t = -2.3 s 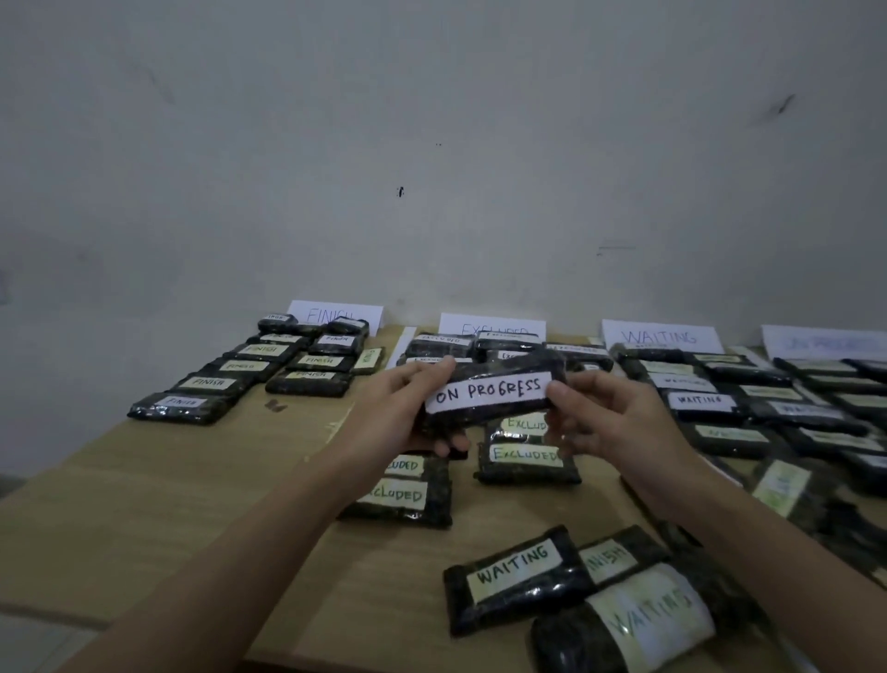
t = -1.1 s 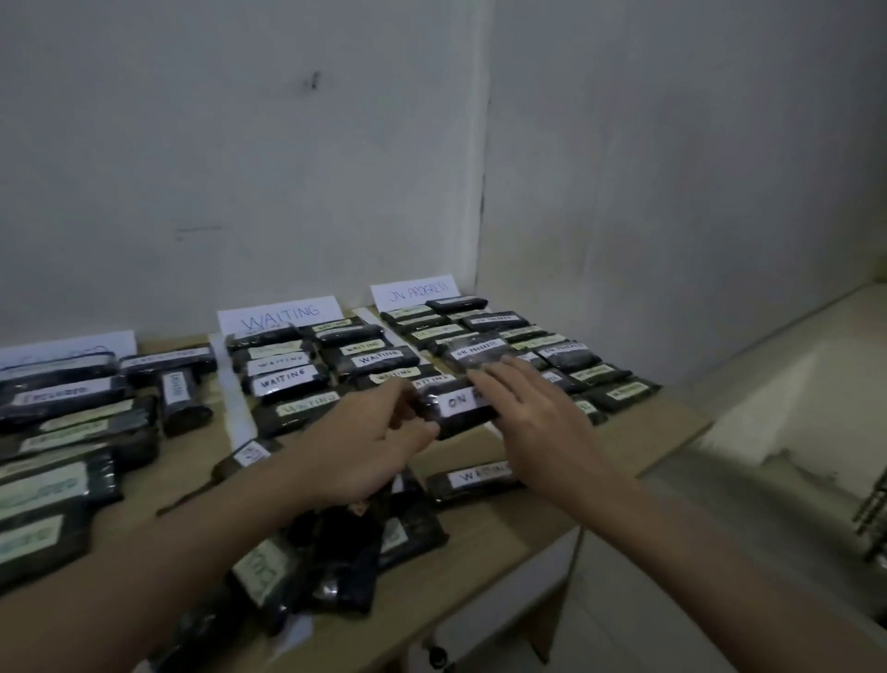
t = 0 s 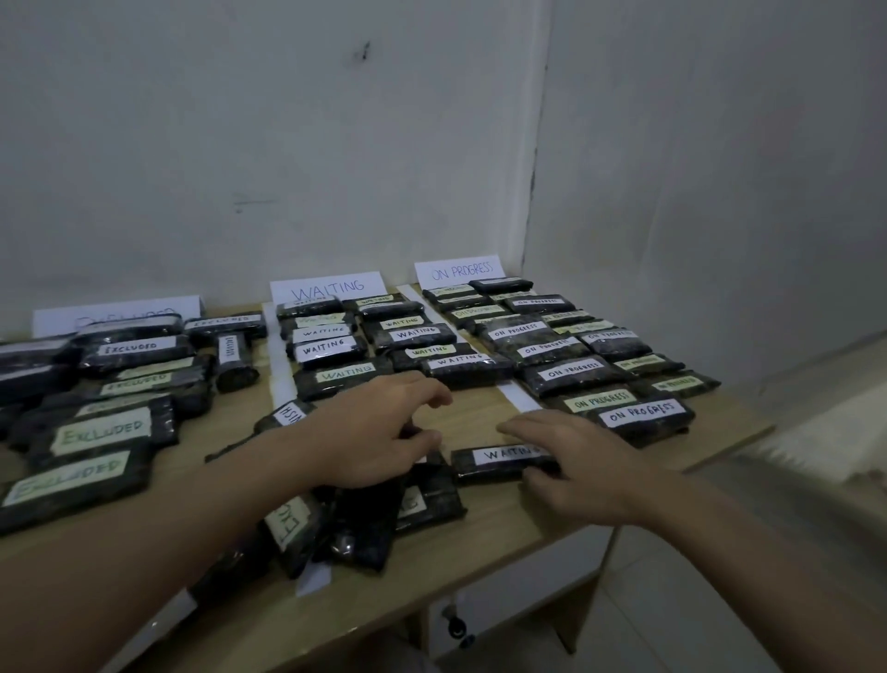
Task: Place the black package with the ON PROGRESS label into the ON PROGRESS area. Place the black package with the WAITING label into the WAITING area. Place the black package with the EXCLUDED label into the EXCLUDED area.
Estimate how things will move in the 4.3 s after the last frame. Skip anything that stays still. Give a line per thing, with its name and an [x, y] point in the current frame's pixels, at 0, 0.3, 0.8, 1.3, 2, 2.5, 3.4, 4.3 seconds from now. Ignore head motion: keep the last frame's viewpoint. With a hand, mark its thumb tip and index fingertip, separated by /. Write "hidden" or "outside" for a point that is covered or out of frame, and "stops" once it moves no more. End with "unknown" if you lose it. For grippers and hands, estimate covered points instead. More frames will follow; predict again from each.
black package with white WAITING label: [507, 459] [505, 441] [467, 391] hidden hidden hidden hidden [457, 394]
black package with yellow EXCLUDED label: [334, 418] [334, 418] [334, 418] [334, 418] [217, 321] [8, 487] [6, 547] [6, 547]
black package with yellow WAITING label: outside outside outside outside outside outside outside [160, 407]
left hand: [451, 426]/[462, 393] [395, 417]/[408, 377] [313, 405]/[328, 369] [290, 406]/[305, 377] [159, 321]/[178, 322] outside outside [137, 392]/[143, 380]
right hand: [524, 457]/[491, 408] [498, 455]/[478, 418] [477, 400]/[451, 366] [372, 367]/[378, 373] [266, 329]/[280, 289] outside outside [139, 432]/[166, 368]

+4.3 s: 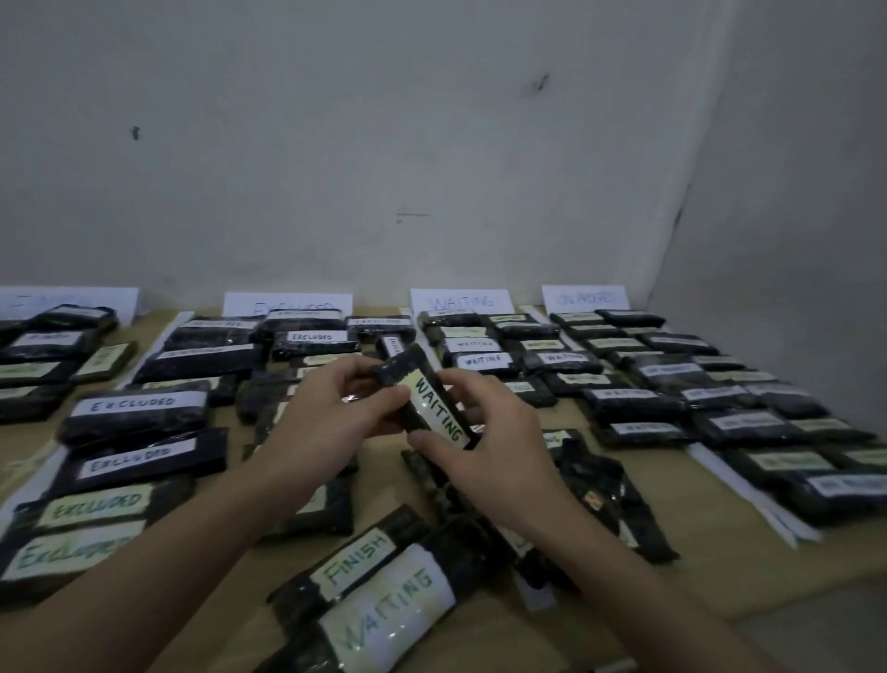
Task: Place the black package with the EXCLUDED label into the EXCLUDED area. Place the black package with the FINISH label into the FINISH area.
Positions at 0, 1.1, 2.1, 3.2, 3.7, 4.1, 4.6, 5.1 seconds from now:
black package with yellow WAITING label: [432, 405] [666, 462] [685, 459] stops
black package with yellow FINISH label and orange mark: [599, 502] [599, 502] [554, 354] [81, 416] outside outside outside outside
left hand: [405, 388]/[408, 377] [536, 436]/[547, 406] [491, 354]/[515, 382] [30, 447]/[25, 383] outside outside [71, 494]/[129, 435] outside/[322, 551]
right hand: [410, 425]/[427, 368] [689, 470]/[642, 423] [585, 356]/[599, 325] [153, 454]/[151, 378] outside outside [236, 451]/[236, 389] [420, 655]/[342, 601]

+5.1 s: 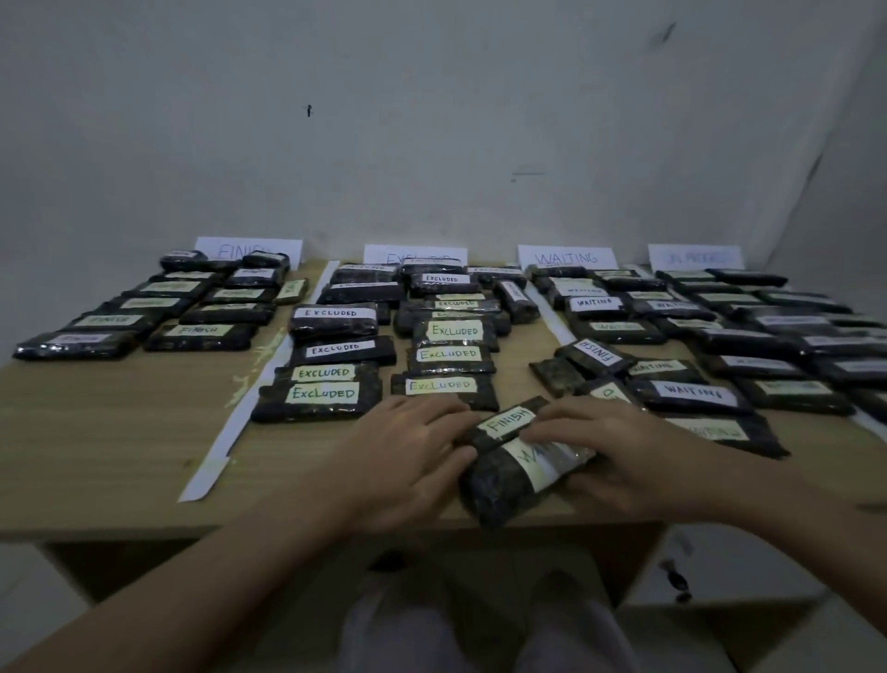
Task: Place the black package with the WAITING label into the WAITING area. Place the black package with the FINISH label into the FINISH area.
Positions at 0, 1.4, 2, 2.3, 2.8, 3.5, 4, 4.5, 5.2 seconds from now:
large black package with wide WAITING label: [543, 459] [886, 439] [866, 427] [870, 427] [876, 427] [885, 427] stops
small black package with white FINISH label: [597, 355] [597, 355] [597, 355] [597, 355] [597, 355] [587, 341] [571, 301] [532, 290] [212, 335]
black package with white WAITING label: [692, 395] [692, 395] [692, 395] [697, 391] [685, 388] [682, 368] [679, 354] stops
black package with yellow WAITING label: [657, 369] [657, 369] [657, 369] [657, 369] [653, 364] [646, 349] [641, 338] stops
left hand: [477, 448]/[494, 400] [775, 442]/[762, 379] [722, 415]/[718, 373] [678, 387]/[677, 356] [619, 360]/[629, 338] [571, 340]/[575, 327] [557, 321]/[547, 303] [504, 289]/[503, 260] [163, 394]/[174, 379]
right hand: [566, 477]/[509, 434] [852, 485]/[876, 425] [800, 421]/[833, 384] [699, 381]/[681, 356] [666, 391]/[645, 368] [612, 335]/[608, 320] [585, 300]/[578, 298] [532, 311]/[546, 266] [198, 349]/[200, 314]

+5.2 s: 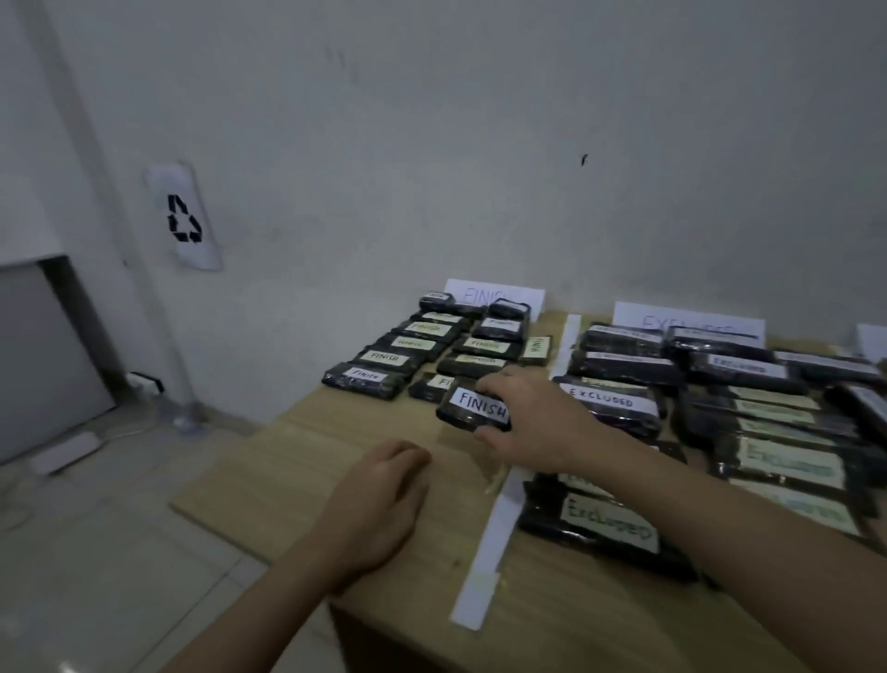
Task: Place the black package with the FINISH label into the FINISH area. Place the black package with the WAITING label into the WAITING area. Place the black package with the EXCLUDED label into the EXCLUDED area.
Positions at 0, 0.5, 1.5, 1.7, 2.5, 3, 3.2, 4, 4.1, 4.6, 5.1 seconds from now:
small black package with white FINISH label: [478, 407] [412, 414] hidden hidden hidden hidden hidden hidden hidden [428, 416] [428, 416]
black package with green-lettered EXCLUDED label: outside outside outside outside outside outside outside outside outside outside [603, 590]
left hand: [434, 468]/[436, 444] [426, 467]/[434, 452] outside outside outside outside outside outside outside outside [508, 493]/[528, 473]
right hand: [469, 424]/[470, 382] [421, 416]/[427, 386] outside outside outside outside outside outside outside outside [593, 609]/[578, 535]

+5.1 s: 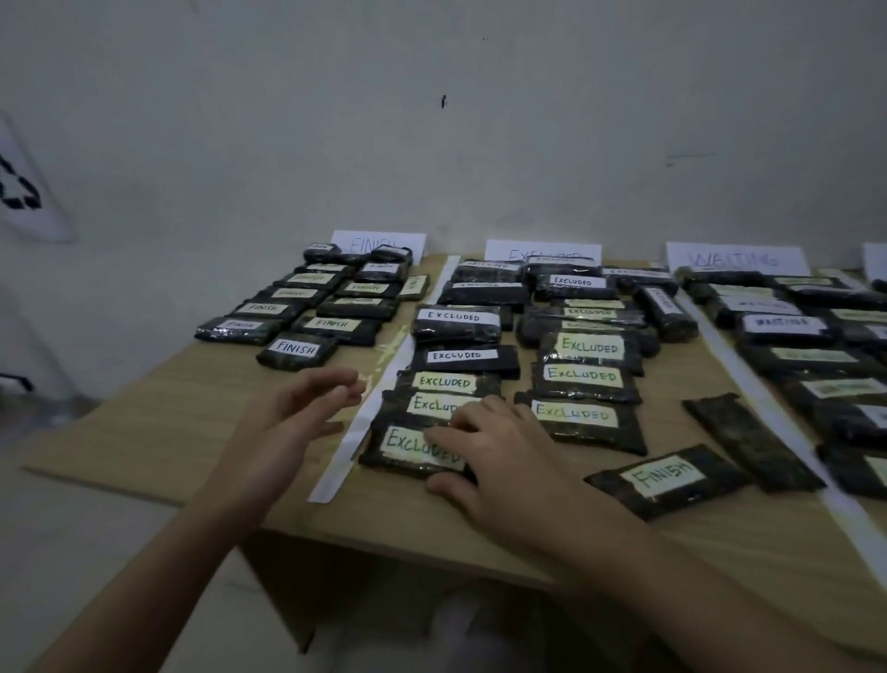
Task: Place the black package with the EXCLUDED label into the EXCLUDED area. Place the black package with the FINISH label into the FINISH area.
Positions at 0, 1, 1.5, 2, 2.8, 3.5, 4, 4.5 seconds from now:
black package with green-lettered FINISH label: [664, 477] [668, 438] [477, 373] [241, 359] [215, 349] stops
flat black package with yellow FINISH label: [751, 441] [751, 441] [751, 441] hidden hidden [748, 438] [776, 443] [786, 418]
left hand: [345, 388]/[363, 372] [614, 417]/[622, 386] [420, 356]/[429, 336] [210, 413]/[211, 408] [216, 405]/[215, 384] [679, 418]/[694, 396] [717, 393]/[712, 341] [720, 373]/[746, 380]
right hand: [414, 462]/[411, 415] [702, 486]/[687, 407] [493, 409]/[504, 364] [240, 371]/[259, 343] [233, 327]/[244, 312] [722, 450]/[732, 404] [882, 433]/[842, 429] [885, 399]/[848, 389]

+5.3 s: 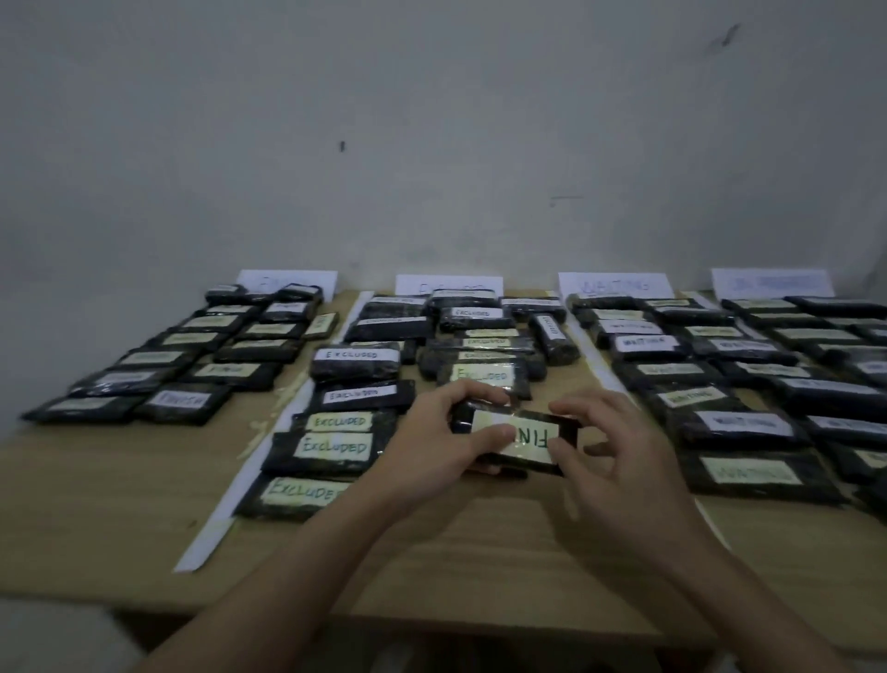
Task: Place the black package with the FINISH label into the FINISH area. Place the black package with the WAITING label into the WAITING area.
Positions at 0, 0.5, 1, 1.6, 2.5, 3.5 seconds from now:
flat black package with yellow FINISH label: [516, 437] [251, 458] [123, 449] [114, 450] hidden hidden
left hand: [517, 428]/[514, 405] [251, 452]/[248, 410] [54, 513]/[83, 488] [86, 487]/[97, 460] [715, 505]/[716, 457] [749, 516]/[745, 471]
right hand: [546, 438]/[539, 407] [277, 507]/[292, 434] [133, 464]/[169, 425] [181, 422]/[195, 398] outside outside/[877, 490]

